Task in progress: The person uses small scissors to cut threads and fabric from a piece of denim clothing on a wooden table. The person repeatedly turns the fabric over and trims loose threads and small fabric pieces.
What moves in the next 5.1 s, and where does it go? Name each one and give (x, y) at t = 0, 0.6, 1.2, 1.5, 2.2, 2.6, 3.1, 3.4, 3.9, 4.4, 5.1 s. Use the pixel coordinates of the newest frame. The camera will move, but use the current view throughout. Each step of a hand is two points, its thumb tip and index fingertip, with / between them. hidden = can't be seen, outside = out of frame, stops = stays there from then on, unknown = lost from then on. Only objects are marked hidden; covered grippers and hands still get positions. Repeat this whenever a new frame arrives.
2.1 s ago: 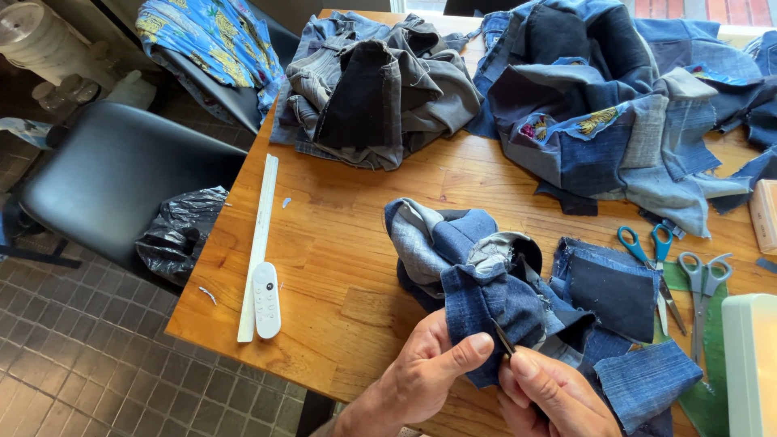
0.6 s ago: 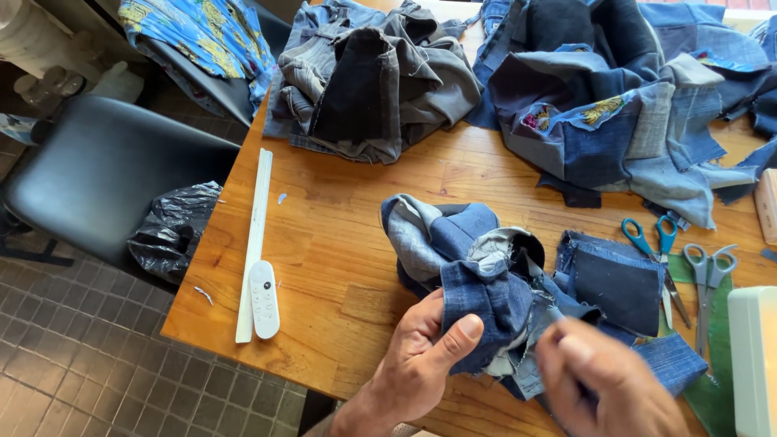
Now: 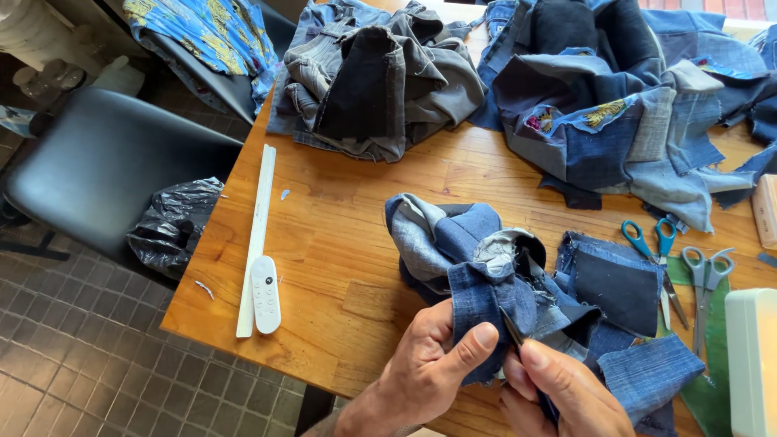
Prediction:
patchwork denim garment: (486, 282) (483, 283) (484, 281) (488, 277) (492, 280) (491, 284) (489, 283) (484, 282) (493, 283) (495, 265) (498, 253)
small dark blue thread snips: (516, 340) (530, 350) (565, 288) (576, 297) (527, 334) (596, 305) (553, 272) (543, 284) (544, 276) (537, 280) (558, 286)
left hand: (490, 331)/(498, 344) (484, 330)/(489, 344) (482, 314)/(491, 326) (487, 316)/(508, 324) (499, 323)/(513, 328) (494, 326)/(509, 331) (496, 322)/(514, 319) (483, 321)/(484, 332) (516, 322)/(488, 311) (516, 324)/(491, 314) (496, 305)/(493, 318)
right hand: (502, 400)/(529, 349) (533, 357)/(530, 397) (534, 297)/(534, 314) (563, 311)/(561, 340) (538, 341)/(540, 392) (594, 328)/(577, 374) (526, 285)/(531, 290) (513, 293)/(520, 307) (513, 287)/(515, 302) (507, 290)/(507, 306) (528, 285)/(525, 290)

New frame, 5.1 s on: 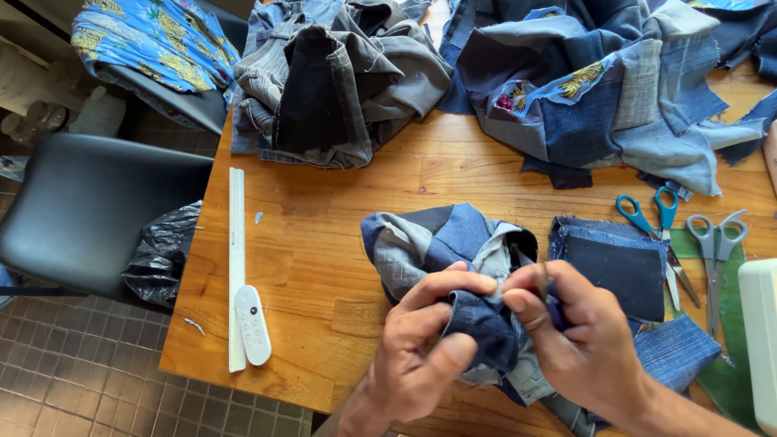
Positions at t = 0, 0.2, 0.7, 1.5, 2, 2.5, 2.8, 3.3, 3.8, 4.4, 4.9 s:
patchwork denim garment: (474, 267) (478, 295) (495, 308) (512, 313) (509, 314) (505, 320) (503, 321) (505, 318) (495, 309) (492, 288) (495, 289)
small dark blue thread snips: (546, 291) (571, 378) (652, 297) (679, 258) (643, 276) (633, 301) (624, 287) (607, 294) (554, 312) (533, 329) (535, 330)
left hand: (468, 337)/(473, 344) (439, 320)/(468, 335) (483, 306)/(477, 281) (488, 303)/(480, 271) (491, 310)/(494, 267) (495, 308)/(501, 287) (494, 293)/(489, 310) (498, 314)/(494, 311) (490, 298)/(487, 288) (493, 302)/(490, 292) (498, 304)/(494, 293)
right hand: (513, 295)/(512, 298) (541, 363)/(532, 354) (573, 307)/(618, 312) (589, 245)/(641, 261) (569, 262)/(612, 278) (544, 295)/(580, 310) (540, 288)/(585, 300) (532, 287)/(578, 302) (566, 321)/(553, 377) (544, 311)/(549, 370) (541, 310)/(546, 369)

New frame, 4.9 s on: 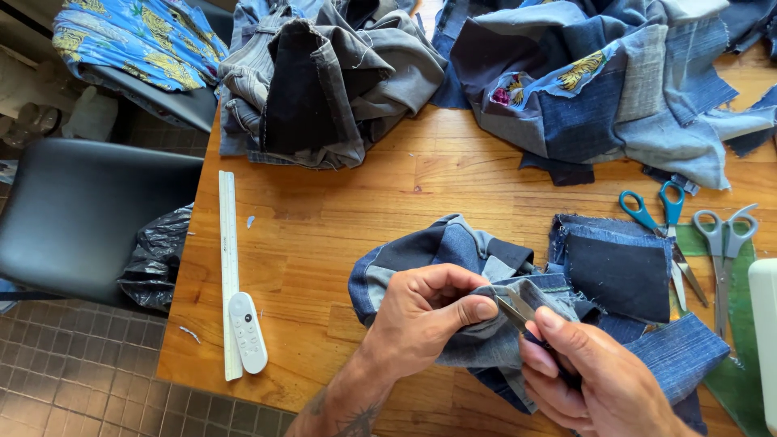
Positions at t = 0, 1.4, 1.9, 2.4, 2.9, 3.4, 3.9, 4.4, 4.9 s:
patchwork denim garment: (492, 291) (493, 312) (503, 327) (490, 348) (488, 345) (499, 335) (492, 324) (462, 314) (473, 324)
small dark blue thread snips: (534, 333) (581, 302) (576, 298) (597, 338) (571, 311) (683, 332) (671, 327) (581, 348) (568, 320)
left hand: (494, 308)/(491, 296) (485, 290)/(495, 290) (501, 322)/(487, 320) (470, 362)/(473, 352) (470, 384)/(473, 368) (488, 382)/(507, 367) (488, 353)/(493, 348) (519, 417)/(483, 374) (464, 359)/(476, 365)
right hand: (540, 313)/(546, 374) (525, 312)/(529, 271) (532, 310)/(525, 312) (555, 345)/(530, 343) (510, 364)/(574, 353) (558, 354)/(644, 388) (553, 345)/(634, 375) (528, 372)/(571, 394) (508, 332)/(565, 347)

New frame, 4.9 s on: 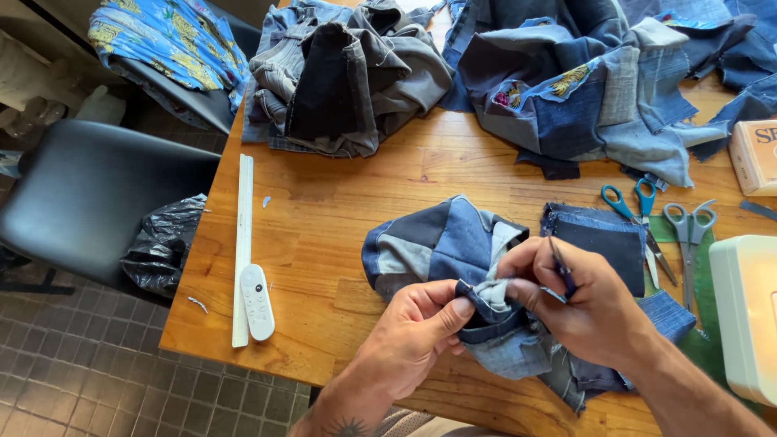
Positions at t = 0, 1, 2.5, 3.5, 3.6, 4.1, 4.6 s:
small dark blue thread snips: (562, 269) (579, 337) (533, 329) (539, 326) (598, 315) (540, 275) (538, 263)
left hand: (472, 305)/(481, 314) (474, 320)/(476, 310) (479, 293)/(491, 305) (484, 295)/(496, 305) (484, 297)/(492, 303) (500, 324)/(506, 305) (473, 304)/(455, 301)
right hand: (510, 284)/(560, 292) (505, 325)/(562, 346) (542, 323)/(567, 384) (546, 327)/(567, 384) (565, 330)/(577, 360) (506, 296)/(503, 302) (508, 283)/(508, 286)

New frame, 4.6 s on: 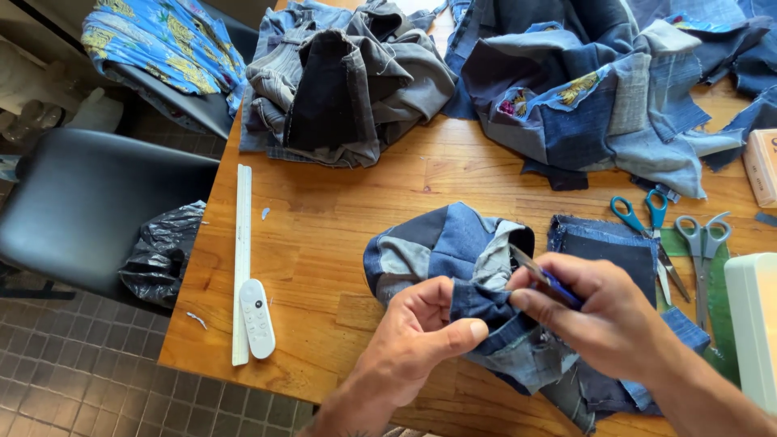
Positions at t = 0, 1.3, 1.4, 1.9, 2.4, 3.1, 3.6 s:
patchwork denim garment: (480, 285) (485, 294) (485, 292) (483, 295) (481, 297) (474, 293) (492, 296)
small dark blue thread snips: (548, 279) (574, 288) (555, 302) (567, 290) (607, 346) (573, 430) (620, 283)
left hand: (482, 328)/(462, 323) (489, 341)/(474, 329) (488, 340)/(479, 327) (497, 341)/(503, 335) (485, 341)/(501, 314) (458, 296)/(462, 251) (468, 277)/(462, 256)
right hand: (517, 300)/(516, 303) (573, 310)/(568, 331) (516, 332)/(514, 308) (535, 303)/(538, 304) (532, 356)/(597, 360) (540, 393)/(559, 408) (594, 300)/(596, 305)

